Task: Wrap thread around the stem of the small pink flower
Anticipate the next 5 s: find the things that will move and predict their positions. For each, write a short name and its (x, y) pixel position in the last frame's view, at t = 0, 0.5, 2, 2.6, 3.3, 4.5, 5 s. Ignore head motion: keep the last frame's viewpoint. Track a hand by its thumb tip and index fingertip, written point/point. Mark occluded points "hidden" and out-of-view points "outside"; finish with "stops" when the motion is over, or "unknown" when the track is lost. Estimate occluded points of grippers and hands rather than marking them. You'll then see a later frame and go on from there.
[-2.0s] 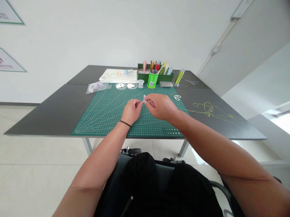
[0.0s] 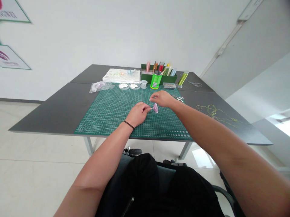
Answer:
small pink flower: (155, 108) (156, 103) (155, 100) (154, 100) (154, 101) (157, 109) (157, 110)
yellow-green thread: (212, 111) (215, 112) (220, 113) (220, 113) (222, 114) (215, 110) (213, 110)
left hand: (149, 109)/(150, 111) (150, 106)/(151, 107) (150, 104)/(151, 105) (149, 104)/(150, 105) (150, 105)/(150, 106) (150, 109)/(150, 112) (151, 110)/(150, 113)
right hand: (150, 100)/(150, 101) (153, 108)/(155, 110) (152, 106)/(151, 107) (156, 112)/(157, 114) (157, 111)/(155, 114) (151, 98)/(150, 100) (150, 97)/(150, 98)

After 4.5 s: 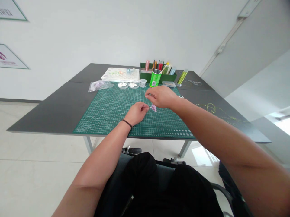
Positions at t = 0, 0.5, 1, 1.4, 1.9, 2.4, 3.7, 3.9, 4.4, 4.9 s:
small pink flower: (154, 108) (154, 108) (153, 109) (152, 107) (151, 103) (148, 97) (149, 99) (149, 100) (149, 101) (150, 107)
yellow-green thread: (211, 108) (209, 108) (209, 107) (208, 107) (210, 109) (214, 111) (213, 111) (213, 112) stops
left hand: (147, 108)/(147, 111) (148, 109)/(147, 112) (147, 109)/(146, 111) (146, 108)/(145, 110) (145, 105)/(144, 108) (143, 102)/(143, 103) (143, 103)/(144, 104) (144, 103)/(144, 104) (144, 105)/(145, 107) (145, 108)/(145, 111)
right hand: (147, 97)/(147, 98) (147, 96)/(148, 97) (147, 97)/(148, 98) (148, 101)/(148, 102) (148, 106)/(150, 108) (150, 111)/(150, 112) (150, 113)/(150, 114) (151, 115)/(151, 116) (153, 112)/(152, 113) (148, 99)/(148, 101)

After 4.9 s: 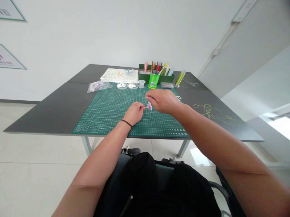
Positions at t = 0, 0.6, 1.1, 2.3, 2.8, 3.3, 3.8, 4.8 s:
small pink flower: (149, 106) (151, 109) (152, 110) (151, 104) (147, 97) (146, 95) (146, 95) (149, 93)
yellow-green thread: (207, 110) (204, 108) (204, 107) (204, 108) (205, 107) (207, 109) (208, 109) (209, 103)
left hand: (144, 108)/(144, 110) (145, 110)/(145, 112) (146, 110)/(146, 112) (145, 104)/(145, 106) (142, 101)/(142, 102) (141, 100)/(142, 101) (142, 99)/(143, 100) (146, 97)/(146, 98)
right hand: (147, 98)/(147, 101) (146, 91)/(146, 93) (149, 91)/(148, 92) (150, 104)/(148, 106) (148, 108)/(149, 109) (150, 108)/(150, 109) (158, 104)/(157, 95) (149, 100)/(150, 102)

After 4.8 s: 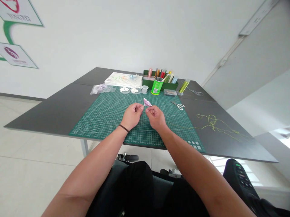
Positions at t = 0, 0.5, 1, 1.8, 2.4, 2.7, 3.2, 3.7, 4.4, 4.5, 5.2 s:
small pink flower: (147, 102) (147, 104) (147, 103) (147, 103) (143, 102) (142, 103) (139, 103) (143, 111) (144, 114) (145, 115) (143, 112)
yellow-green thread: (212, 122) (213, 121) (214, 120) (214, 121) (213, 121) (210, 122) (203, 120) (206, 123) (205, 120) (205, 120) (203, 123)
left hand: (143, 107)/(144, 108) (143, 108)/(144, 109) (143, 108)/(144, 110) (142, 107)/(142, 110) (139, 107)/(139, 110) (137, 107)/(137, 110) (134, 107)/(135, 111) (137, 112)/(138, 114) (137, 114)/(139, 117) (137, 114)/(139, 117) (135, 113)/(137, 115)
right hand: (146, 110)/(147, 112) (145, 111)/(147, 113) (145, 111)/(147, 113) (145, 111)/(146, 113) (145, 113)/(146, 114) (144, 112)/(144, 114) (139, 110)/(137, 110) (140, 106)/(140, 108) (141, 102)/(142, 103) (141, 103)/(142, 104) (140, 112)/(140, 114)

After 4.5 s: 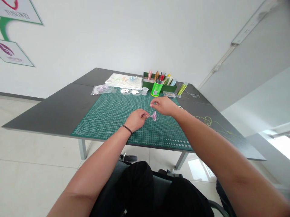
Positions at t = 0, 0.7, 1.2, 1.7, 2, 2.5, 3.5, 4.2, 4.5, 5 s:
small pink flower: (154, 116) (153, 114) (150, 108) (149, 108) (149, 109) (149, 110) (150, 115) (151, 116) (152, 116) (151, 111)
left hand: (147, 116)/(148, 118) (146, 114)/(147, 117) (144, 111)/(145, 113) (144, 111)/(144, 113) (144, 111)/(144, 113) (144, 112)/(143, 114) (144, 116)/(144, 119) (145, 117)/(145, 119) (145, 116)/(146, 119) (144, 113)/(145, 114)
right hand: (151, 105)/(151, 106) (149, 114)/(149, 116) (148, 120)/(148, 121) (150, 122)/(150, 123) (149, 122)/(150, 124) (150, 120)/(150, 122) (147, 107)/(147, 107) (147, 107)/(147, 108) (147, 111)/(148, 112) (145, 117)/(148, 118)

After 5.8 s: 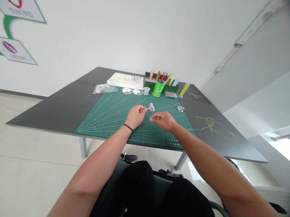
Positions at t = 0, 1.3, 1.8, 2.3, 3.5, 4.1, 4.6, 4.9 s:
small pink flower: (151, 107) (152, 112) (153, 112) (154, 114) (152, 107) (150, 104) stops
right hand: (150, 120)/(150, 122) (150, 105)/(149, 106) (149, 104)/(149, 105) (148, 108)/(149, 109) (146, 116)/(150, 115) (149, 116)/(145, 110) (149, 118)/(148, 119) (152, 117)/(150, 118)

